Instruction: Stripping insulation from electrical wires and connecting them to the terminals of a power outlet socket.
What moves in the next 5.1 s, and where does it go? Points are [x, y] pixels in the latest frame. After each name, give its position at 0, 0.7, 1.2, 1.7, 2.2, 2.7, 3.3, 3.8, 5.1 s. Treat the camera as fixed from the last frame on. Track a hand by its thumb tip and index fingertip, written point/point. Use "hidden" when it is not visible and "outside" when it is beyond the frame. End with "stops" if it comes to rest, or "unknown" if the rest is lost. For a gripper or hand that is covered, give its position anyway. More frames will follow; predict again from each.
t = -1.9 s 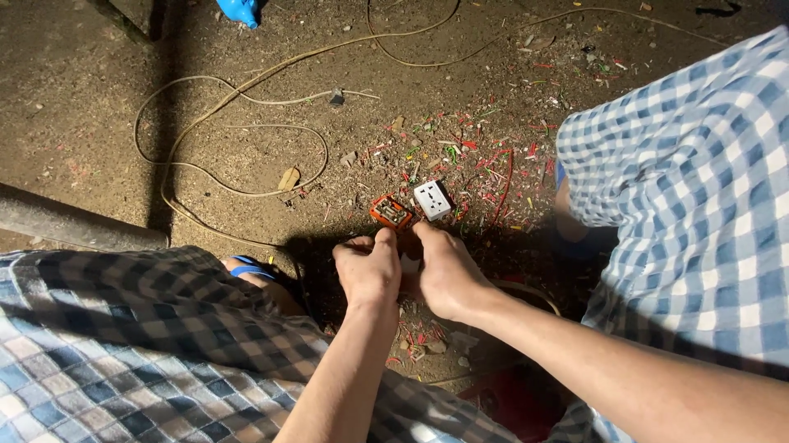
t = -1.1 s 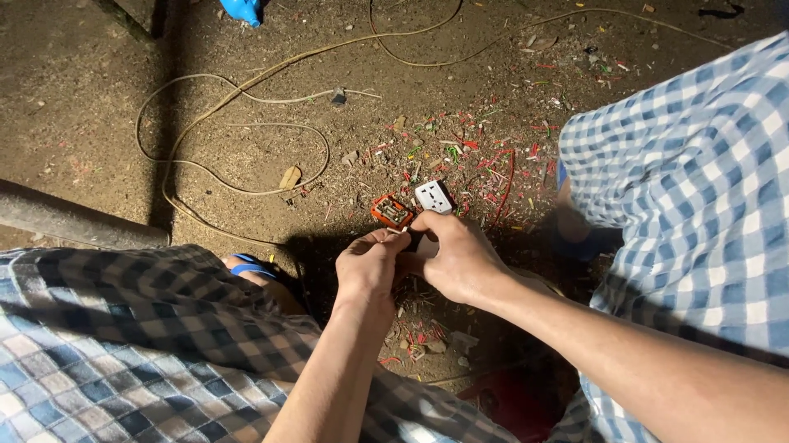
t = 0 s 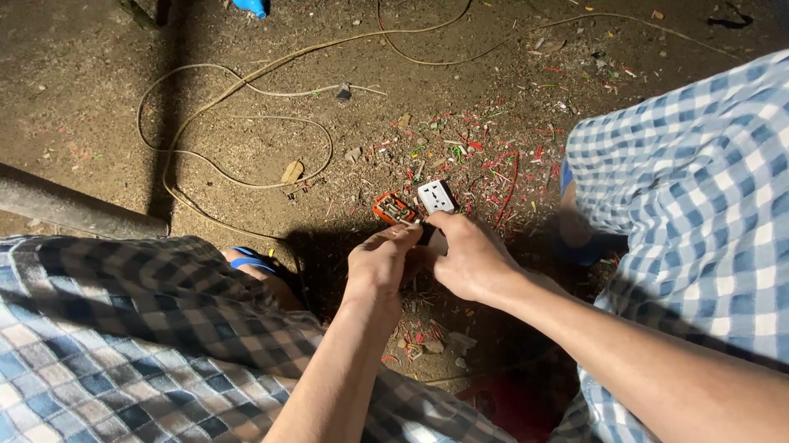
white plug with black tape and yellowish cord: [430, 237] [426, 241] [439, 208] [435, 208] [416, 215] [425, 219] [431, 234] [414, 230] [408, 192]
left hand: [417, 225]/[410, 229] [419, 233]/[414, 235] [402, 201]/[414, 206] [419, 208]/[417, 206] [407, 214]/[403, 205] [414, 219]/[412, 209] [421, 232]/[421, 222] [410, 233]/[409, 226] [382, 211]/[381, 212]
right hand: [430, 255]/[421, 237] [445, 272]/[426, 226] [437, 222]/[434, 210] [433, 225]/[428, 199] [423, 201]/[422, 201] [424, 203]/[424, 206] [430, 216]/[443, 214] [432, 242]/[413, 223] [396, 210]/[414, 180]

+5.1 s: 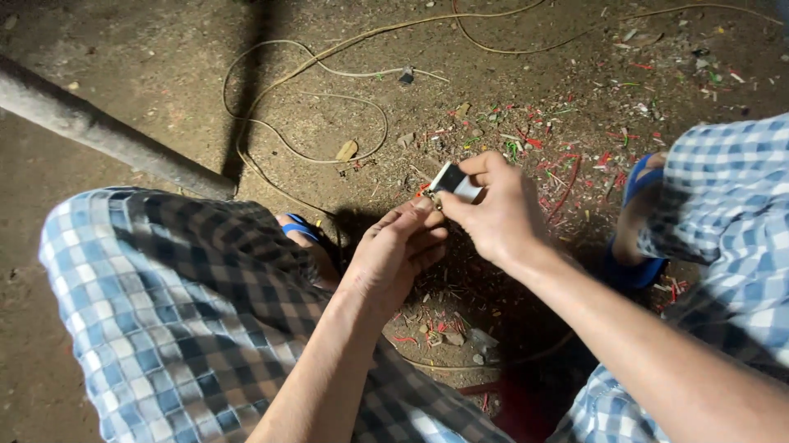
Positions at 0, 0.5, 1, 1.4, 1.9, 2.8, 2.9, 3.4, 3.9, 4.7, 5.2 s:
white plug with black tape and yellowish cord: [455, 183] [425, 222] [427, 221] [429, 221] [432, 221] [438, 215] [439, 217] [432, 214] [419, 216] [421, 203] [435, 197]
left hand: [426, 198]/[427, 200] [418, 212]/[410, 217] [420, 214]/[419, 225] [422, 212]/[419, 231] [426, 213]/[425, 232] [433, 208]/[435, 216] [434, 208]/[437, 216] [427, 208]/[430, 212] [415, 209]/[417, 209] [423, 206]/[421, 203] [441, 210]/[431, 188]
right hand: [441, 200]/[463, 172] [422, 232]/[426, 207] [426, 237]/[428, 210] [433, 209]/[435, 205] [430, 208]/[434, 208] [440, 197]/[443, 209] [440, 196]/[444, 210] [426, 188]/[432, 198] [428, 208]/[430, 210] [433, 220]/[435, 215] [451, 218]/[443, 210]

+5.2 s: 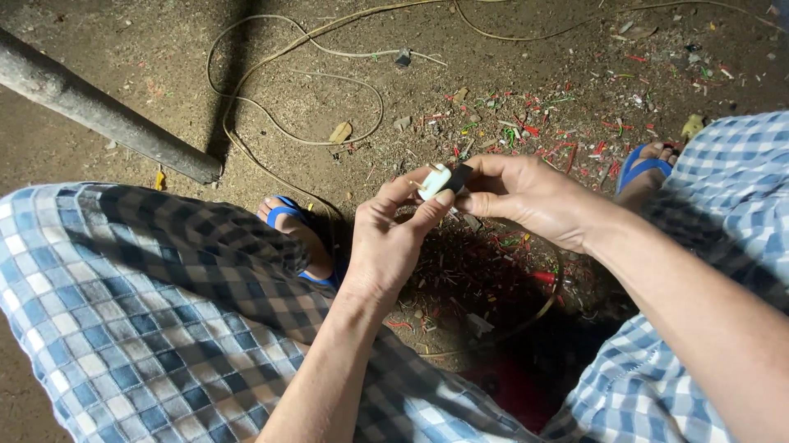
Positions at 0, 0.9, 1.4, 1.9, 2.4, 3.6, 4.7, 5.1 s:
white plug with black tape and yellowish cord: [444, 182] [392, 184] [366, 201] [376, 203] [405, 186] [430, 167] [504, 137] [502, 150]
left hand: [451, 196]/[440, 172] [381, 181]/[389, 185] [351, 194]/[362, 207] [360, 196]/[377, 205] [390, 182]/[399, 196] [421, 161]/[431, 158] [518, 169]/[494, 133] [517, 181]/[497, 152]
right hand: [460, 205]/[451, 196] [471, 182]/[472, 203] [445, 204]/[445, 235] [453, 189]/[443, 208] [444, 168]/[446, 170] [441, 153]/[438, 184] [524, 133]/[503, 128] [522, 144]/[500, 147]

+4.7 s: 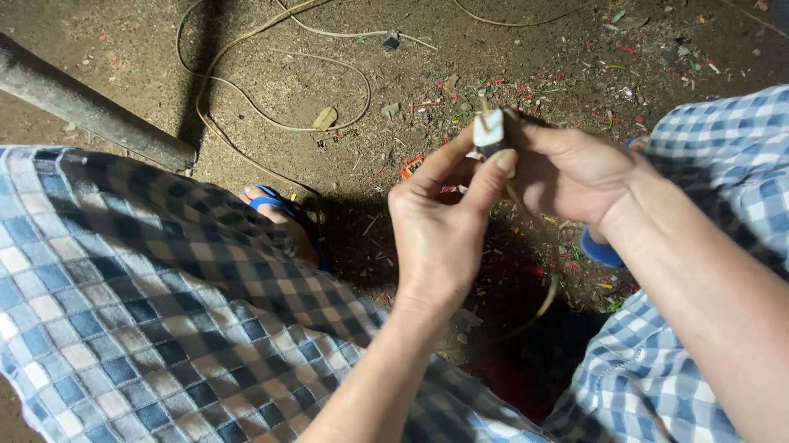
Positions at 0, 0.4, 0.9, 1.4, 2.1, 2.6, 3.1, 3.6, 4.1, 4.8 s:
white plug with black tape and yellowish cord: [492, 133] [489, 147] [458, 207] [454, 208] [427, 199] [419, 196] [432, 205] [439, 200] stops
left hand: [509, 167]/[483, 128] [506, 180]/[485, 149] [442, 188]/[441, 200] [449, 193]/[440, 200] [423, 191]/[413, 194] [419, 187]/[407, 194] [420, 193]/[410, 198] [411, 187]/[400, 197] [418, 191]/[407, 191] [427, 198]/[407, 176]
right hand: [511, 130]/[489, 124] [508, 141]/[485, 143] [449, 180]/[450, 189] [448, 182]/[450, 190] [468, 148]/[464, 172] [431, 208]/[418, 183] [421, 223]/[418, 191] [423, 213]/[430, 192] [427, 221]/[429, 193] [445, 214]/[444, 199]

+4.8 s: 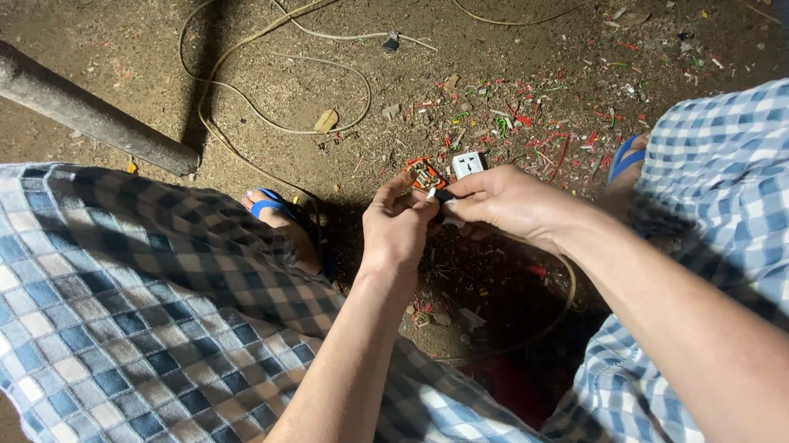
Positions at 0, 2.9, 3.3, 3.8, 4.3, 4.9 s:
white plug with black tape and yellowish cord: [444, 207] [457, 206] [465, 208] [477, 197] [480, 189] [420, 188]
right hand: [447, 218]/[445, 203] [462, 217]/[474, 206] [478, 213]/[491, 199] [478, 196]/[492, 191] [479, 185]/[483, 188] [419, 184]/[425, 180]

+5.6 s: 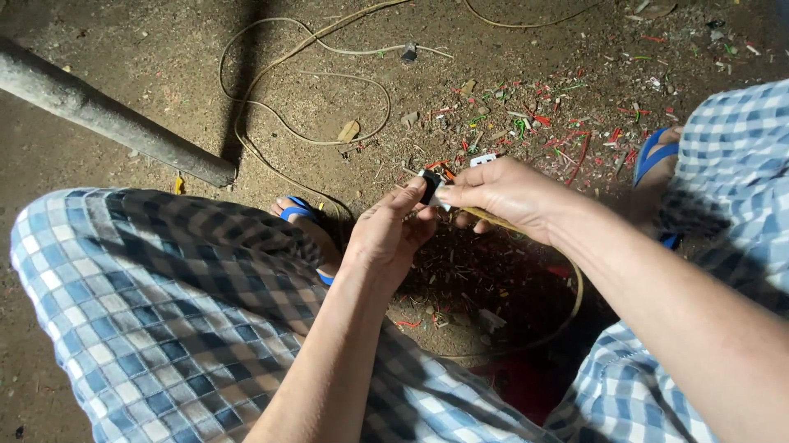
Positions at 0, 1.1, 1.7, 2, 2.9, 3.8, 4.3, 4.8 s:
white plug with black tape and yellowish cord: [434, 190] [439, 191] [447, 194] [451, 200] [450, 202] [444, 208] [446, 210] [446, 216]
left hand: [421, 178]/[422, 183] [437, 182]/[429, 189] [444, 185]/[435, 195] [451, 188]/[440, 198] [446, 184]/[440, 199] [439, 190]/[437, 198] [440, 194]/[437, 197] [445, 193]/[439, 205]
right hand: [445, 197]/[445, 197] [445, 198]/[452, 206] [446, 173]/[442, 181] [447, 177]/[449, 182] [440, 176]/[448, 187] [437, 182]/[442, 179] [439, 186]/[440, 183] [441, 193]/[440, 189]

